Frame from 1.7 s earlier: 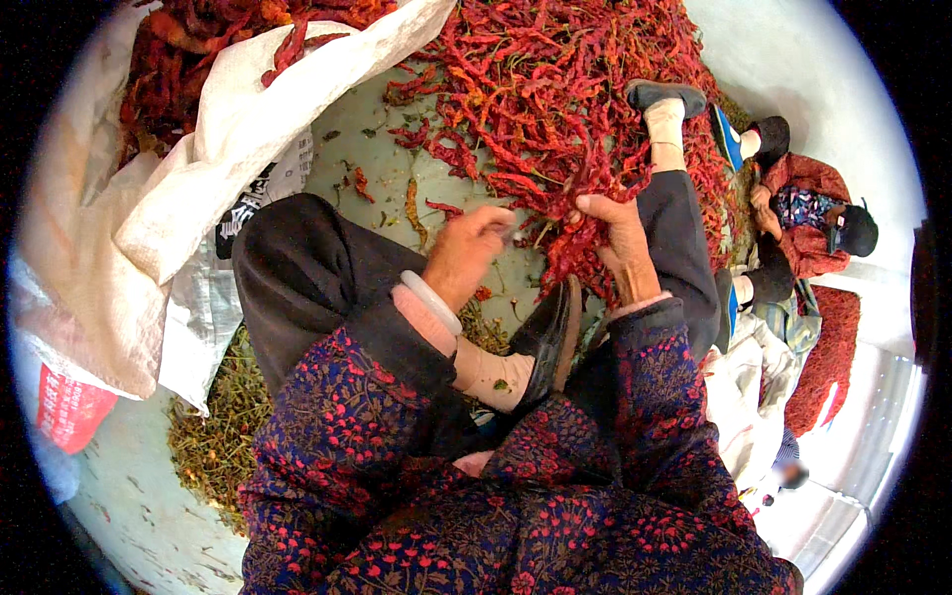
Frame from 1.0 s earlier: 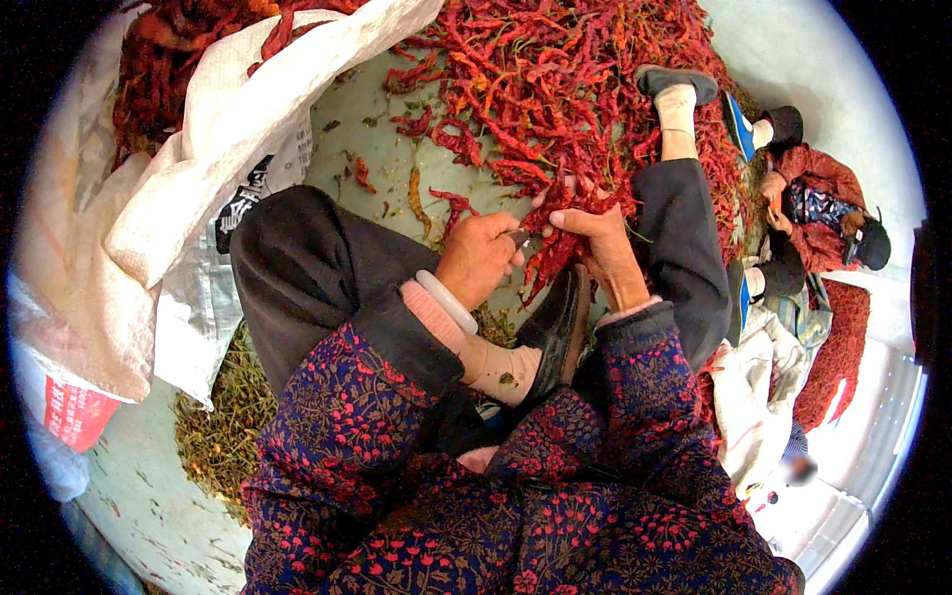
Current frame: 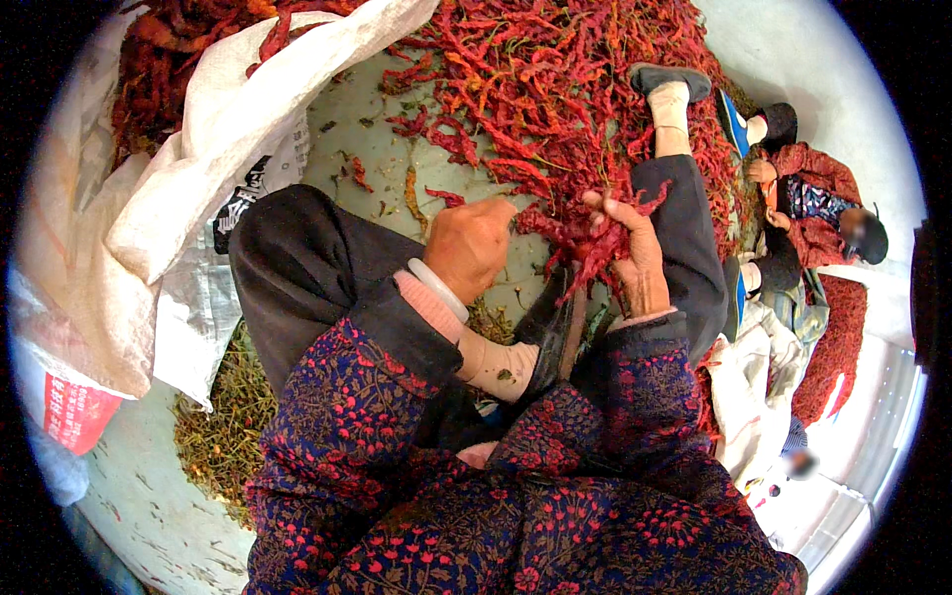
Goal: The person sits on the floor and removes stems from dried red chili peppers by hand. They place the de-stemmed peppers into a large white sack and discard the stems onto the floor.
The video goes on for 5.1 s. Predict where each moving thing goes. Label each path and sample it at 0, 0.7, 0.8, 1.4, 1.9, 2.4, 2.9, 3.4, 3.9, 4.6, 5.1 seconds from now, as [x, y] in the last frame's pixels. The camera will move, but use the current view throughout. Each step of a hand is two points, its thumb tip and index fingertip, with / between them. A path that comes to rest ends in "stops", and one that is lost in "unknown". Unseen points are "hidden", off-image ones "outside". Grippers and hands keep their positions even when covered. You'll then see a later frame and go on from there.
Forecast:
bunch of dried red chili peppers: [585, 232] [568, 258] [566, 258] [552, 260] [673, 293] [764, 411] hidden hidden hidden hidden hidden
bunch of dried red chili peppers: hidden hidden hidden hidden hidden hidden hidden hidden hidden [493, 198] [560, 203]
left hand: [503, 223]/[510, 216] [517, 245]/[527, 245] [516, 246]/[526, 247] [488, 223]/[488, 222] [483, 242]/[502, 233] [478, 253]/[504, 249] [515, 288]/[525, 285] [531, 342]/[535, 335] [523, 334]/[524, 330] [529, 333]/[528, 330] [505, 223]/[517, 206]
right hand: [606, 203]/[601, 197] [550, 248]/[544, 231] [549, 249]/[542, 232] [535, 261]/[528, 247] [673, 301]/[657, 268] [755, 410]/[759, 397] [677, 455]/[704, 438] [713, 462]/[721, 439] [539, 227]/[549, 238] [497, 189]/[500, 191] [549, 206]/[548, 198]

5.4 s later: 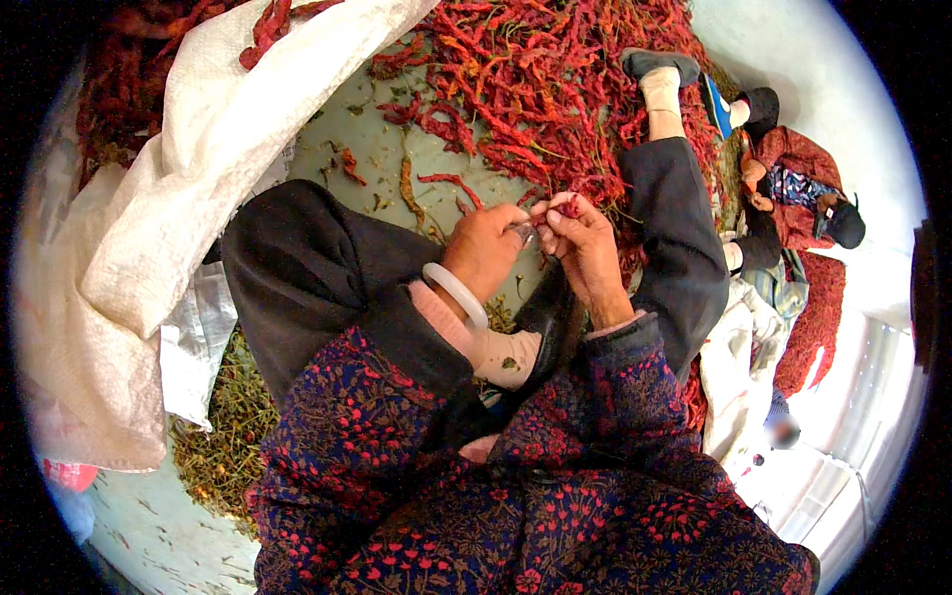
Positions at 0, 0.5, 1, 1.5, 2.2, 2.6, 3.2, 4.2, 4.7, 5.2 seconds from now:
bunch of dried red chili peppers: [567, 210] [571, 217] [556, 234] [537, 166] [490, 146] [565, 181] [581, 217] hidden hidden hidden
left hand: [517, 228]/[523, 225] [519, 233]/[528, 236] [498, 221]/[498, 224] [509, 261]/[518, 248] [513, 257]/[512, 251] [503, 210]/[506, 198] [537, 222]/[552, 226] [499, 182]/[507, 186] [485, 190]/[498, 192] [522, 208]/[526, 207]
right hand: [551, 210]/[551, 206] [557, 217]/[553, 208] [534, 249]/[525, 233] [535, 162]/[528, 157] [477, 147]/[485, 153] [560, 167]/[557, 163] [585, 206]/[581, 205] [621, 149]/[602, 155] [526, 112]/[528, 110] [582, 161]/[566, 155]

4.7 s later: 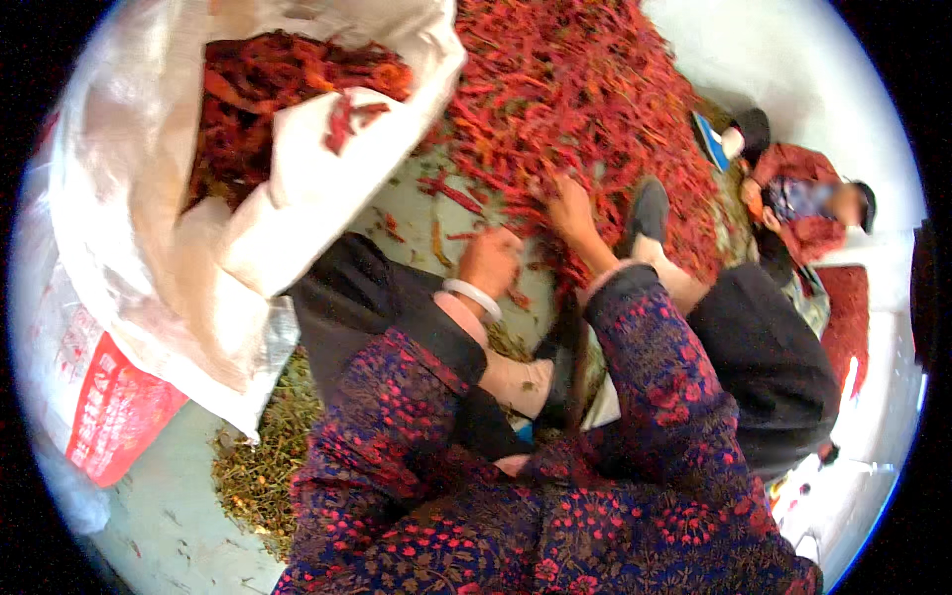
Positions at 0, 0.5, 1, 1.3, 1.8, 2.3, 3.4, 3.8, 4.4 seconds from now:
bunch of dried red chili peppers: hidden hidden hidden [571, 208] [572, 218] [578, 221] [565, 229] [574, 220] [578, 237]
left hand: [516, 250]/[526, 251] [549, 267]/[552, 265] [552, 253]/[561, 238] [528, 242]/[539, 235] [529, 243]/[538, 239] [530, 244]/[541, 241] [518, 241]/[532, 236] [512, 232]/[523, 228] [521, 236]/[528, 224]
right hand: [545, 183]/[548, 181] [596, 222]/[584, 218] [571, 226]/[566, 222] [552, 209]/[546, 208] [550, 212]/[544, 220] [551, 216]/[543, 214] [535, 227]/[533, 234] [556, 220]/[545, 207] [558, 227]/[543, 235]

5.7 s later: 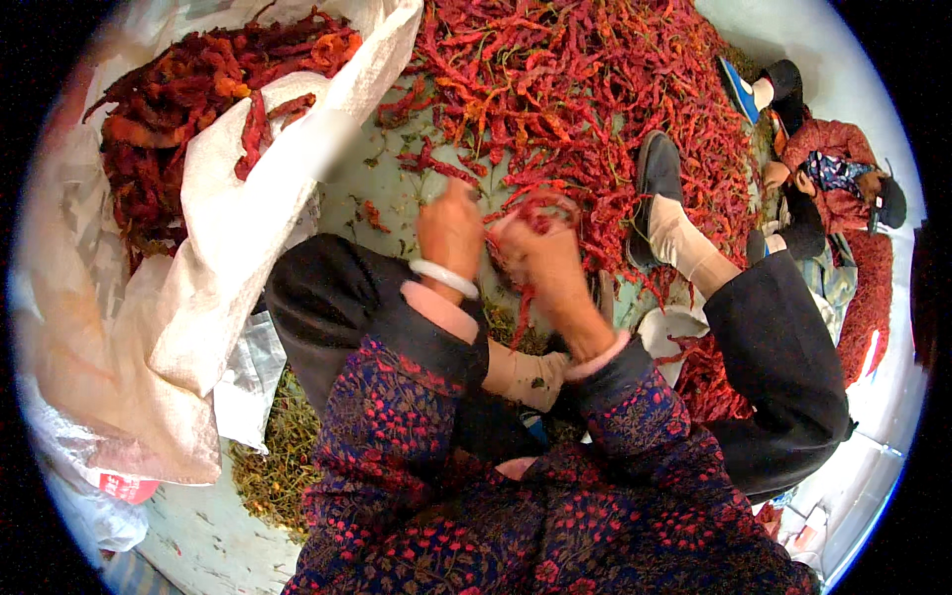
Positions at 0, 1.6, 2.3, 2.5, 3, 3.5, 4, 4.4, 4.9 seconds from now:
bunch of dried red chili peppers: [535, 213] [553, 188] [566, 190] [587, 189] [576, 224] [572, 216] [567, 212] [560, 202] [530, 214]
left hand: [471, 204]/[471, 201] [510, 225]/[522, 214] [495, 215]/[514, 190] [495, 214]/[518, 188] [496, 215]/[518, 196] [504, 221]/[521, 208] [501, 225]/[515, 214] [499, 225]/[516, 210] [467, 185]/[477, 182]
right hand: [512, 219]/[513, 223] [534, 195]/[531, 189] [537, 201]/[530, 190] [572, 182]/[559, 168] [532, 210]/[531, 218] [537, 214]/[546, 223] [535, 213]/[542, 221] [532, 214]/[538, 217] [493, 238]/[499, 225]

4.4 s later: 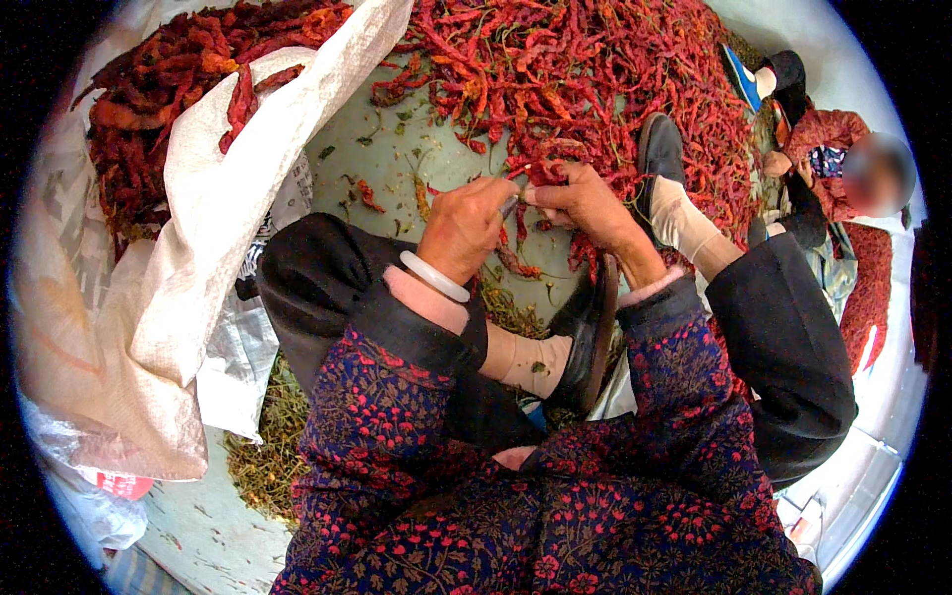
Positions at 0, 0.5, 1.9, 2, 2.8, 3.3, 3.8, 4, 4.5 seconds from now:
bunch of dried red chili peppers: [556, 181] [525, 193] [546, 209] [548, 211] [563, 209] [554, 213] [535, 196] [529, 198] [515, 212]
left hand: [493, 205]/[512, 190] [460, 165]/[471, 162] [456, 160]/[467, 149] [440, 160]/[452, 148] [502, 189]/[513, 180] [501, 206]/[521, 194] [486, 210]/[495, 199] [483, 210]/[492, 200] [452, 172]/[457, 170]
right hand: [528, 193]/[533, 196] [488, 219]/[494, 205] [522, 202]/[510, 194] [528, 206]/[516, 197] [556, 198]/[545, 193] [532, 203]/[524, 196] [513, 211]/[512, 189] [512, 213]/[518, 183] [487, 215]/[480, 213]

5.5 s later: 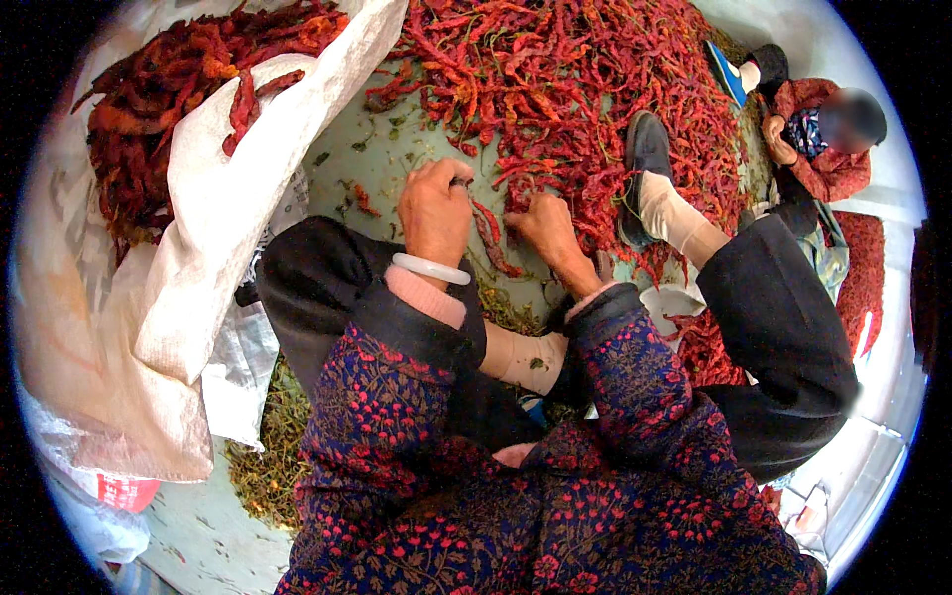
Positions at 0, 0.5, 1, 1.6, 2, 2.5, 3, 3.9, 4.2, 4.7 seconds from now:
bunch of dried red chili peppers: [528, 201] [548, 200] [589, 169] [579, 187] [527, 157] [700, 107] [678, 215] [634, 187] [595, 205] [584, 221]
left hand: [453, 189]/[463, 176] [492, 201]/[504, 188] [487, 189]/[491, 175] [514, 192]/[521, 176] [485, 173]/[490, 159] [487, 209]/[500, 201] [493, 204]/[500, 196] [534, 177]/[544, 168] [528, 224]/[554, 223] [531, 229]/[553, 217]
right hand: [509, 219]/[529, 217] [527, 169]/[538, 171] [589, 144]/[578, 146] [541, 193]/[537, 194] [514, 167]/[532, 165] [677, 165]/[697, 153] [654, 240]/[656, 241] [633, 137]/[619, 153] [578, 205]/[563, 204] [558, 229]/[555, 234]

